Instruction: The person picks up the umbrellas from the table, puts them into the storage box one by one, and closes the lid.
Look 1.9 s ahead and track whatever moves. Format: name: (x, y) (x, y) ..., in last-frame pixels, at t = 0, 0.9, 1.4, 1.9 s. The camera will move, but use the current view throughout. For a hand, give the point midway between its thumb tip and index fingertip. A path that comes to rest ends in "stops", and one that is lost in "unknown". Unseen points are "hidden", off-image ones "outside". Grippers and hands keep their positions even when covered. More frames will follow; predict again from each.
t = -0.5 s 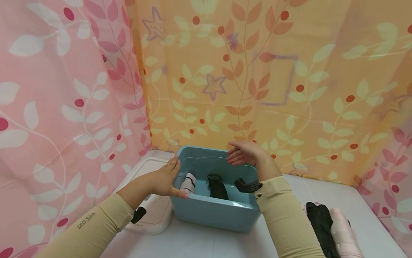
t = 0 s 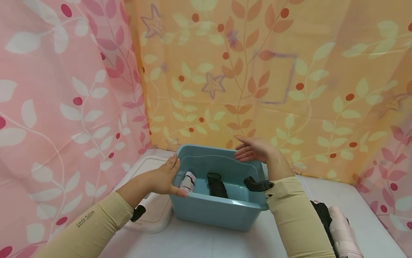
right hand: (236, 144) (299, 161) (338, 189) (356, 218)

